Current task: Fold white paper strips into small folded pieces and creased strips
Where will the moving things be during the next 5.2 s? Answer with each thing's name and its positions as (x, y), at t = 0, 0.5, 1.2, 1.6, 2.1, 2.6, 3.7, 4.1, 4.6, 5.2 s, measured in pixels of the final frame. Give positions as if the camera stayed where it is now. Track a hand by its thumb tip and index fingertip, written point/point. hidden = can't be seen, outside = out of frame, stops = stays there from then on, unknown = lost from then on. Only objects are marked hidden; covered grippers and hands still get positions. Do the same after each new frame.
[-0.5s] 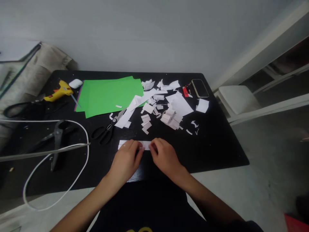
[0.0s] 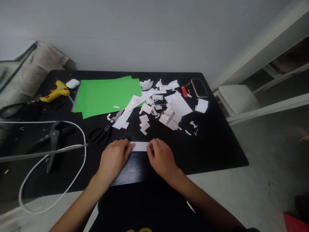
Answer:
long white paper strip: (141, 146) (140, 146) (142, 146) (141, 147) (142, 146) (138, 149) (134, 159) (134, 163) (131, 165) (123, 153)
left hand: (133, 144)/(127, 151) (117, 145)/(111, 152) (139, 145)/(133, 152) (125, 145)/(119, 151) (121, 145)/(115, 152) (111, 143)/(111, 150) (140, 147)/(139, 145) (129, 143)/(130, 150) (128, 145)/(134, 146) (139, 130)/(140, 139)
right hand: (150, 146)/(149, 150) (150, 146)/(150, 150) (148, 146)/(149, 149) (149, 145)/(149, 149) (168, 145)/(168, 147) (147, 154)/(145, 152) (140, 147)/(139, 141) (134, 142)/(137, 136) (131, 143)/(134, 136) (136, 136)/(140, 131)

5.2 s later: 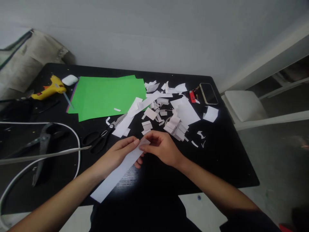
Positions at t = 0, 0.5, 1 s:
long white paper strip: (121, 169) (129, 167) (127, 165)
left hand: (142, 141)/(142, 150) (148, 146)/(149, 156) (148, 147)/(146, 157)
right hand: (138, 149)/(142, 143) (147, 140)/(146, 136) (147, 139)/(147, 133)

